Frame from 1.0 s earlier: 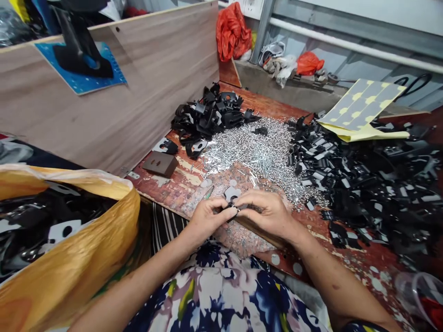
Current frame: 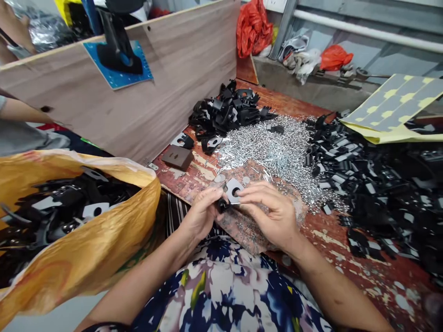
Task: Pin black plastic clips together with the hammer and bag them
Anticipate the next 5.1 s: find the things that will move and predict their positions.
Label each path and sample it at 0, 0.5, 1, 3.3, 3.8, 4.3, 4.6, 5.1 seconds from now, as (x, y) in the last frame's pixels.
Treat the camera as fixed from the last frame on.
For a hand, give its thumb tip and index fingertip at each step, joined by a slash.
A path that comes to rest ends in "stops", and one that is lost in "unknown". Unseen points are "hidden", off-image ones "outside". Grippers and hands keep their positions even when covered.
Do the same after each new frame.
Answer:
small wooden-handled hammer: (244, 210) (244, 210) (240, 207) (262, 224) stops
black plastic clip with grey pad: (230, 194) (230, 196) (198, 220) hidden hidden hidden hidden hidden
black plastic clip with grey pad: hidden hidden hidden (225, 205) (248, 223) (241, 227) (234, 228) (232, 222)
small black plastic clip lever: hidden hidden hidden hidden (332, 207) (326, 202) (328, 205) (331, 233)
left hand: (222, 190)/(225, 199) (227, 194)/(224, 201) (196, 215)/(198, 208) (226, 205)/(223, 194) (241, 214)/(236, 212) (236, 225)/(232, 225) (230, 223)/(226, 218) (222, 215)/(223, 212)
right hand: (245, 201)/(241, 204) (230, 212)/(220, 212) (245, 210)/(244, 208) (237, 205)/(231, 204) (333, 208)/(337, 206) (328, 203)/(326, 205) (326, 207)/(327, 207) (345, 232)/(333, 224)

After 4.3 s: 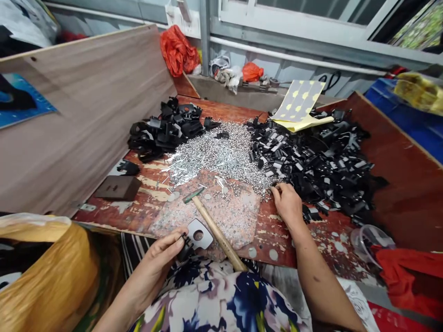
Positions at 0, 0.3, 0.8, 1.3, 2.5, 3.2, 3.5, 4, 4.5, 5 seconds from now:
black plastic clip with grey pad: (195, 239) (192, 242) (191, 237) (197, 227) (191, 216) (190, 214) (203, 224) (179, 216) (167, 212) (170, 209)
small black plastic clip lever: (273, 187) (276, 189) (282, 212) (276, 211) hidden hidden hidden hidden hidden hidden
left hand: (186, 239)/(187, 240) (184, 240)/(185, 235) (176, 234)/(181, 230) (193, 231)/(194, 233) (189, 226)/(190, 232) (196, 230)/(194, 233) (210, 246)/(202, 254) (173, 223)/(167, 236) (156, 208)/(166, 216) (164, 209)/(172, 217)
right hand: (274, 188)/(275, 190) (275, 192)/(276, 191) (290, 208)/(282, 204) (281, 213)/(275, 206) (229, 198)/(229, 200) (229, 201)/(230, 205) (205, 249)/(212, 247) (203, 185)/(199, 189) (189, 206)/(171, 209) (175, 218)/(169, 223)

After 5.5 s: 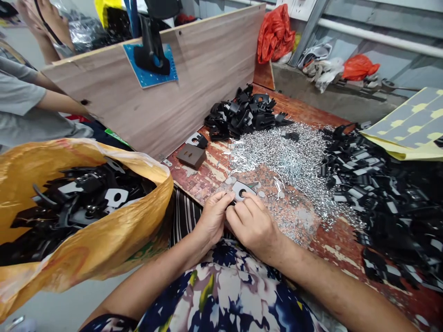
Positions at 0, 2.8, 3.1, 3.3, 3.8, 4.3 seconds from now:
black plastic clip with grey pad: (197, 140) (202, 138) (218, 189) (222, 194) (217, 194) (262, 216)
small black plastic clip lever: hidden hidden hidden hidden (350, 188) (270, 216)
left hand: (238, 195)/(231, 202) (200, 218)/(202, 216) (224, 211)/(221, 194) (226, 209)/(223, 209) (224, 203)/(219, 206) (268, 223)/(266, 228)
right hand: (233, 211)/(229, 214) (207, 144)/(207, 147) (222, 200)/(215, 198) (284, 189)/(280, 188) (346, 188)/(338, 183) (275, 215)/(267, 212)

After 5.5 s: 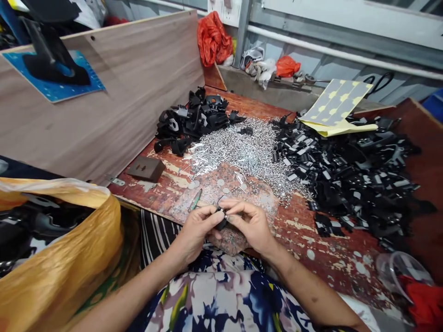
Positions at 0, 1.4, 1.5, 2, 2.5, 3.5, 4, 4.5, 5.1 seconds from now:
small wooden-handled hammer: (197, 199) (197, 199) (197, 199) (210, 207) (222, 214) (219, 208) (231, 206) stops
black plastic clip with grey pad: (222, 214) (203, 200) (201, 200) (200, 201) (178, 237) hidden hidden hidden hidden
plain black plastic clip: hidden hidden hidden hidden hidden hidden (230, 113) (234, 114) (199, 179)
left hand: (225, 215)/(219, 225) (197, 201)/(202, 208) (197, 201)/(201, 208) (193, 212)/(192, 209) (167, 220)/(178, 217) unknown
right hand: (229, 215)/(229, 216) (209, 210)/(202, 214) (203, 214)/(198, 219) (199, 219)/(191, 219) (231, 218)/(235, 218) (234, 214)/(226, 206) (236, 152)/(231, 154) (236, 125)/(238, 120) (222, 174)/(211, 174)

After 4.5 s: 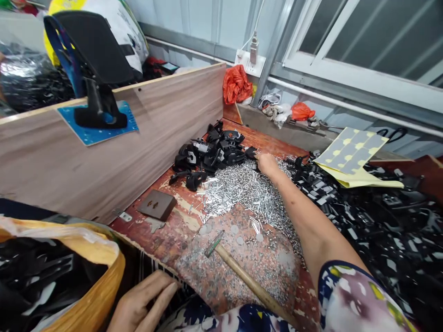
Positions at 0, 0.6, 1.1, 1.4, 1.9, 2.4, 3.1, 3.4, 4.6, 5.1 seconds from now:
plain black plastic clip: (252, 154) (221, 244) (219, 266) (223, 278) (236, 274) (245, 305) (232, 311) (231, 316) (222, 320) (205, 310)
small black plastic clip lever: hidden (265, 173) (263, 173) (260, 175) (246, 267) (249, 319) hidden hidden hidden hidden
left hand: (182, 284)/(182, 299) (216, 247)/(219, 245) (208, 261)/(208, 268) (211, 270)/(212, 274) (228, 275)/(227, 275) (237, 295)/(238, 294) (222, 309)/(219, 316) (222, 314)/(219, 318) (238, 325)/outside unknown
right hand: (252, 163)/(254, 158) (239, 225)/(227, 223) (271, 173)/(264, 169) (263, 174)/(258, 172) (247, 244)/(239, 242) (247, 283)/(238, 283) (260, 247)/(254, 245) (254, 238)/(257, 244) (233, 306)/(239, 306) unknown

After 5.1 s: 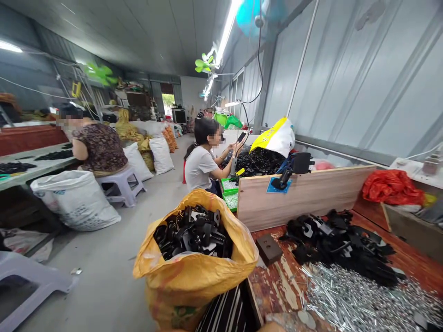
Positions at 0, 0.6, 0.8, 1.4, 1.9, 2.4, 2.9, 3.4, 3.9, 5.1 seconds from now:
plain black plastic clip: outside (306, 331) (312, 331) outside outside outside outside outside outside hidden

